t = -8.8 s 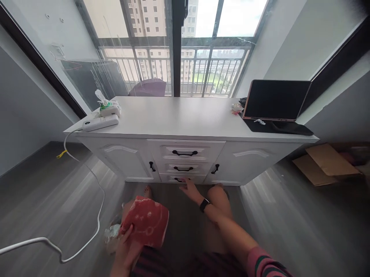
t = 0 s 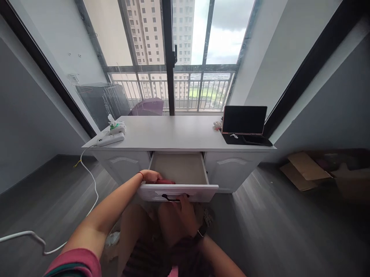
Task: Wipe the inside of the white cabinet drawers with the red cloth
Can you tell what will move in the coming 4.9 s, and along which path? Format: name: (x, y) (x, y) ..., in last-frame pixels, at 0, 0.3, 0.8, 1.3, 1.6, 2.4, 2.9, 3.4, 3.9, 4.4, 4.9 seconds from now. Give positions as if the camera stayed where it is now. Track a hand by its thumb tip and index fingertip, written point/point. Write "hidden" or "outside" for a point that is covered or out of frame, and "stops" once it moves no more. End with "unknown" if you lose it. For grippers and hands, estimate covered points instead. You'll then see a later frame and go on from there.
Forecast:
red cloth: (164, 182) (159, 168) (152, 178) (143, 189) (174, 190) (179, 197) (146, 191) (186, 184) (142, 193) (149, 212) hidden
white drawer with black handle: (176, 192) (175, 192) (176, 192) (176, 192) (176, 187) (175, 186) (175, 185) (173, 183) (174, 183) (175, 161) (176, 159)
left hand: (154, 185)/(161, 188) (149, 175)/(156, 169) unknown

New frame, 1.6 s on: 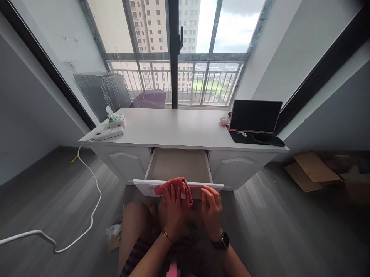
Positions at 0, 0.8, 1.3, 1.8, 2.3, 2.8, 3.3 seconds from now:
red cloth: (175, 189) (181, 196) (146, 190) (189, 184) (142, 192) (149, 212) hidden
white drawer with black handle: (178, 188) (176, 186) (177, 186) (175, 183) (176, 183) (177, 159) (178, 157)
left hand: (183, 200)/(183, 186) (184, 202)/(193, 196) (141, 196)/(155, 190) (190, 199)/(200, 191) (142, 199)/(149, 189) (139, 216)/(144, 213) unknown
right hand: (203, 195)/(199, 189) (210, 182)/(208, 180) (210, 181)/(208, 180) (210, 180)/(208, 180) (201, 180)/(203, 177) (198, 153)/(204, 144) (187, 181)/(188, 173)

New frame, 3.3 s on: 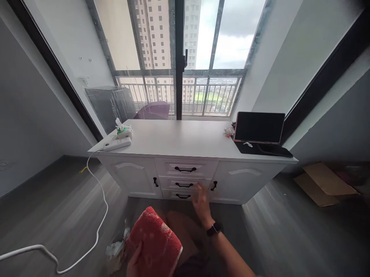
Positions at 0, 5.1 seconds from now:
white drawer with black handle: (184, 185) (190, 214)
right hand: (195, 194)/(196, 185) (204, 218)/(200, 216)

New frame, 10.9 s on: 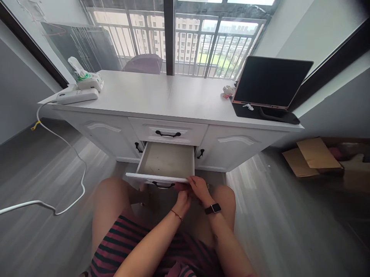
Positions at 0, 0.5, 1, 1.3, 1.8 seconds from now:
red cloth: hidden hidden (137, 183) (161, 184) (187, 184)

